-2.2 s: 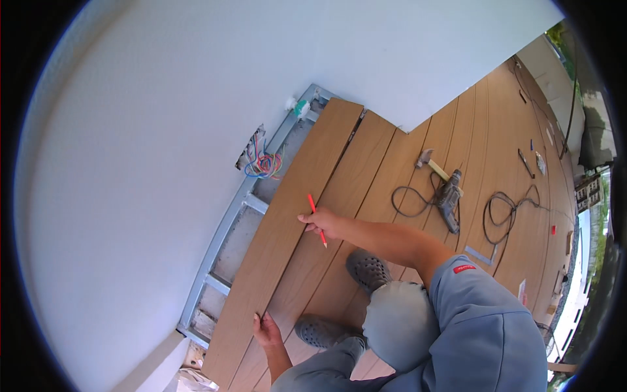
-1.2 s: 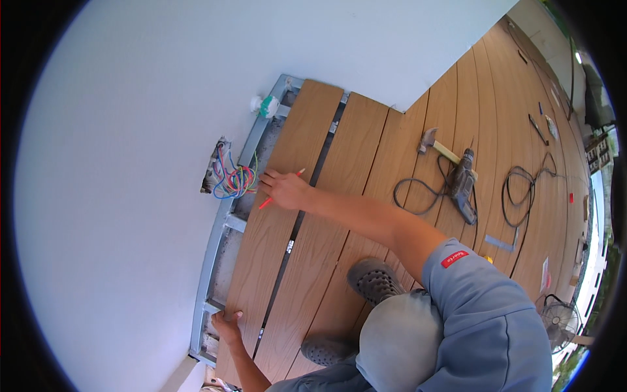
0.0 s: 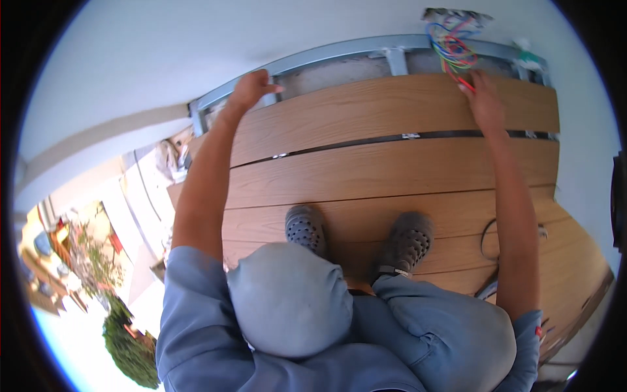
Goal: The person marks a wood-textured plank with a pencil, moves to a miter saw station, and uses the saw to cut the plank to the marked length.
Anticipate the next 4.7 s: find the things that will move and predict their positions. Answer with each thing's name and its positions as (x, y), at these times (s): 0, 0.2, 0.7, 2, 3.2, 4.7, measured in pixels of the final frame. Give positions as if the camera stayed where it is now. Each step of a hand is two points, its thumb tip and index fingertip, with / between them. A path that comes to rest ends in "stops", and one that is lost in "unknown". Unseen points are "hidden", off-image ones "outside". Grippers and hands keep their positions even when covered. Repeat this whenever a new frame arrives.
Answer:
wood-textured plank: (377, 108) (357, 111) (351, 112) (410, 97) (388, 111) (294, 122)
red pencil: (474, 91) (463, 85) (441, 83) (500, 91) (467, 193) (373, 231)
left hand: (281, 90)/(263, 88) (310, 119)/(291, 96) (310, 120)/(293, 98) (294, 95)/(287, 100) (332, 119)/(321, 94) (255, 111)/(250, 113)
right hand: (461, 85)/(471, 70) (467, 82)/(476, 68) (464, 81)/(470, 70) (439, 78)/(455, 78) (459, 189)/(469, 187) (405, 87)/(404, 65)

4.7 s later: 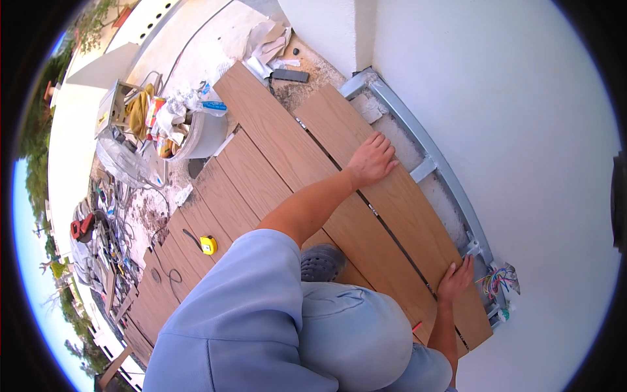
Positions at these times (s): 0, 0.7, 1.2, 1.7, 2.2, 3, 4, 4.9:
wood-textured plank: (404, 206) (412, 209) (416, 216) (411, 215) stops
red pencil: (415, 327) (415, 327) (415, 327) (415, 327) (415, 327) hidden hidden (359, 124)
left hand: (397, 161)/(390, 153) (398, 166)/(392, 153) (399, 164)/(394, 150) (398, 172)/(401, 153) outside outside (313, 193)/(300, 186) (302, 87)/(306, 82)
right hand: (455, 264)/(468, 256) (454, 267)/(470, 257) (431, 289)/(447, 280) (376, 321)/(384, 311) (358, 322)/(359, 314) (348, 327)/(347, 319) (392, 336)/(398, 336) (370, 159)/(381, 165)

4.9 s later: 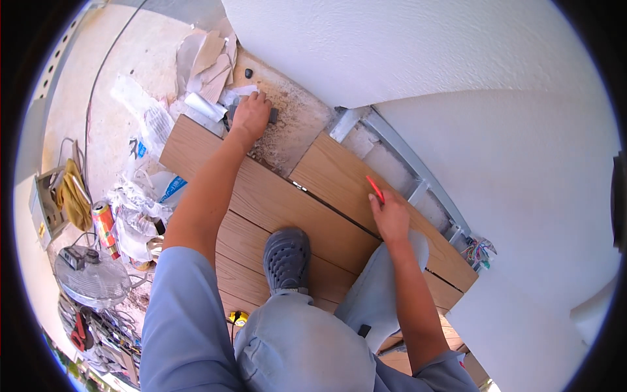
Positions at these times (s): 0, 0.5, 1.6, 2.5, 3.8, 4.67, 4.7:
red pencil: (377, 192) (364, 180) (361, 183) (358, 186) (361, 187) (357, 176) (357, 170)
small hollow decking offcut: (255, 115) (306, 132) (300, 157) (297, 156) stops
left hand: (261, 114)/(264, 106) (315, 133)/(305, 134) (306, 135)/(315, 141) (312, 168)/(304, 159) (306, 177)/(303, 158) stops
right hand: (371, 198)/(380, 198) (362, 191)/(369, 200) (367, 190)/(372, 199) (368, 191)/(373, 198) (373, 199)/(377, 202) (371, 188)/(375, 188) (368, 185)/(373, 184)

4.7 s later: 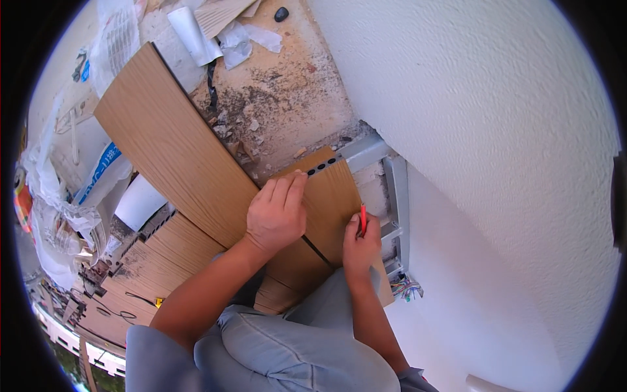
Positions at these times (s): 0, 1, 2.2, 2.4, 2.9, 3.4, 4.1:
red pencil: (363, 221) (360, 202) (357, 189) stops
left hand: (293, 198)/(304, 173) (295, 201)/(306, 173) (293, 190)/(301, 166) (293, 189)/(301, 166) (302, 183)/(304, 174) (309, 177)/(305, 159) (316, 171)/(307, 156)
right hand: (354, 218)/(358, 217) (353, 194)/(360, 192) (354, 187)/(358, 183) stops

